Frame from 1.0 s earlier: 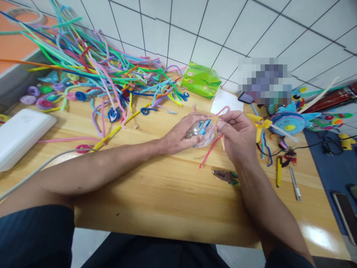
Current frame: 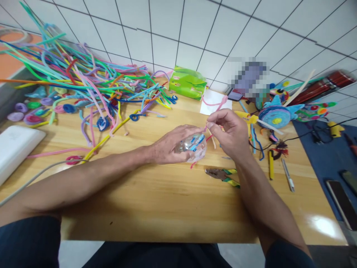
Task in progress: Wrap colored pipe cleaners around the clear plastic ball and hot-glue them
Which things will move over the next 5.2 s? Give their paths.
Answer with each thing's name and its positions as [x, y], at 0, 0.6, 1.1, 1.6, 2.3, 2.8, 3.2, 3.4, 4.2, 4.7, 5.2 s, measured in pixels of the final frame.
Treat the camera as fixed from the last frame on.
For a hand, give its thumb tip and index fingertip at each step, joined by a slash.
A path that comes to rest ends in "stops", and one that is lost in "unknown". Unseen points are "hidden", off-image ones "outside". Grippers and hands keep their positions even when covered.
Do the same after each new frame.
clear plastic ball with blue band: [192, 146] [193, 147] [191, 141] [187, 135] stops
light pink pipe cleaner: [224, 100] [218, 105] [232, 106] [232, 105] [234, 110] [235, 113] [234, 115] [233, 116] [228, 117] [224, 118] [220, 119]
left hand: [192, 157]/[207, 130] [192, 158]/[206, 140] [191, 150]/[197, 130] [188, 141]/[192, 122] [189, 140]/[192, 122] [190, 143]/[194, 124] [190, 145]/[195, 126] [191, 144]/[195, 127] [192, 141]/[195, 127] stops
right hand: [206, 125]/[208, 123] [204, 127]/[206, 124] [207, 122]/[208, 119] [208, 120]/[211, 118] [205, 126]/[204, 124] [204, 129]/[200, 128] [203, 132]/[198, 131] [202, 133]/[197, 132] [198, 133]/[196, 131] [195, 134]/[195, 130] [191, 136]/[193, 128]

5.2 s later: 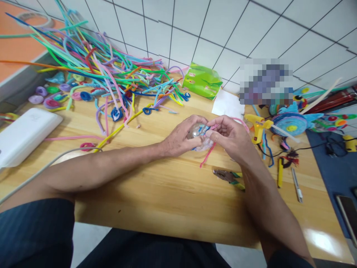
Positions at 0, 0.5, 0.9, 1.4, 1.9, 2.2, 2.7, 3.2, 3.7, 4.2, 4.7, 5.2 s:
light pink pipe cleaner: [237, 120] [237, 120] [239, 121] [239, 122] [222, 127] [243, 121] [246, 123] [252, 124] [250, 127] stops
left hand: [204, 139]/[207, 126] [206, 142]/[208, 128] [208, 144]/[211, 130] [206, 145]/[210, 128] [206, 143]/[209, 126] [205, 144]/[210, 129] [205, 147]/[211, 125] [204, 147]/[211, 122] [206, 146]/[209, 124] [205, 147]/[206, 123] [205, 147]/[209, 125] [207, 143]/[207, 123]
right hand: [205, 135]/[207, 127] [204, 137]/[208, 128] [207, 138]/[210, 130] [204, 137]/[209, 129] [209, 133]/[212, 128] [210, 132]/[214, 133] [209, 135]/[214, 134] [211, 132]/[214, 130] [209, 134]/[210, 132] [215, 136]/[214, 135] [213, 135]/[210, 133] [211, 134]/[210, 132]

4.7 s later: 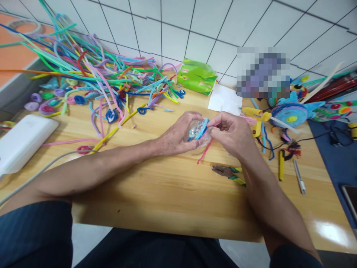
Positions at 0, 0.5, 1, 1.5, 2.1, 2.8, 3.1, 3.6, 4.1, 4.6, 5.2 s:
light pink pipe cleaner: [244, 117] [245, 119] [244, 117] [242, 118] [242, 118] [244, 117] [217, 122] [220, 121] [218, 123] stops
left hand: [201, 144]/[204, 121] [202, 140]/[202, 119] [201, 140]/[204, 121] [200, 134]/[202, 121] [201, 135]/[202, 122] [200, 141]/[204, 119] [199, 143]/[205, 121] [201, 143]/[203, 120] [201, 140]/[203, 124] [201, 139]/[204, 122] [201, 136]/[204, 119]

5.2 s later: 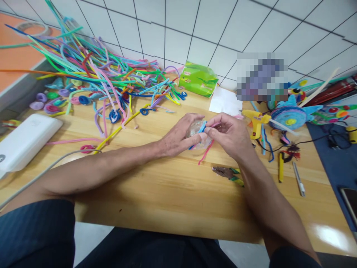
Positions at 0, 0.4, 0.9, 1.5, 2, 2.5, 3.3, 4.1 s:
left hand: [202, 137]/[205, 121] [203, 135]/[206, 124] [204, 143]/[207, 121] [204, 141]/[206, 122] [204, 137]/[204, 121] [200, 134]/[203, 122] [206, 144]/[207, 126] [203, 142]/[211, 125]

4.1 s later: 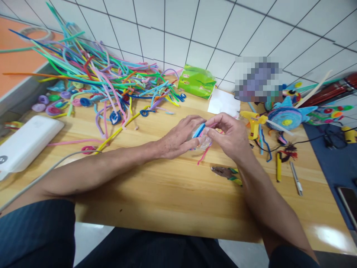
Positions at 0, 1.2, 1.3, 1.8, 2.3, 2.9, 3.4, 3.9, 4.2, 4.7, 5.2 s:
light pink pipe cleaner: [218, 130] [218, 124] [218, 124] [217, 124] [218, 123] [216, 125] [215, 126] [217, 124] [214, 126] [212, 126] [210, 128]
left hand: [202, 142]/[210, 126] [202, 145]/[210, 125] [202, 145]/[209, 125] [202, 140]/[205, 125] [201, 144]/[208, 125] [203, 139]/[204, 124] [202, 144]/[206, 126] [201, 141]/[203, 120] stops

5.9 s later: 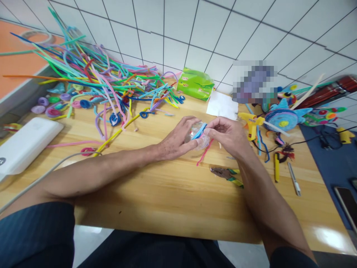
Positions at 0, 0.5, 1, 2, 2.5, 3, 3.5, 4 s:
light pink pipe cleaner: [209, 129] [208, 129] [206, 131] [205, 132] [203, 132] [203, 131] [201, 129] [200, 131]

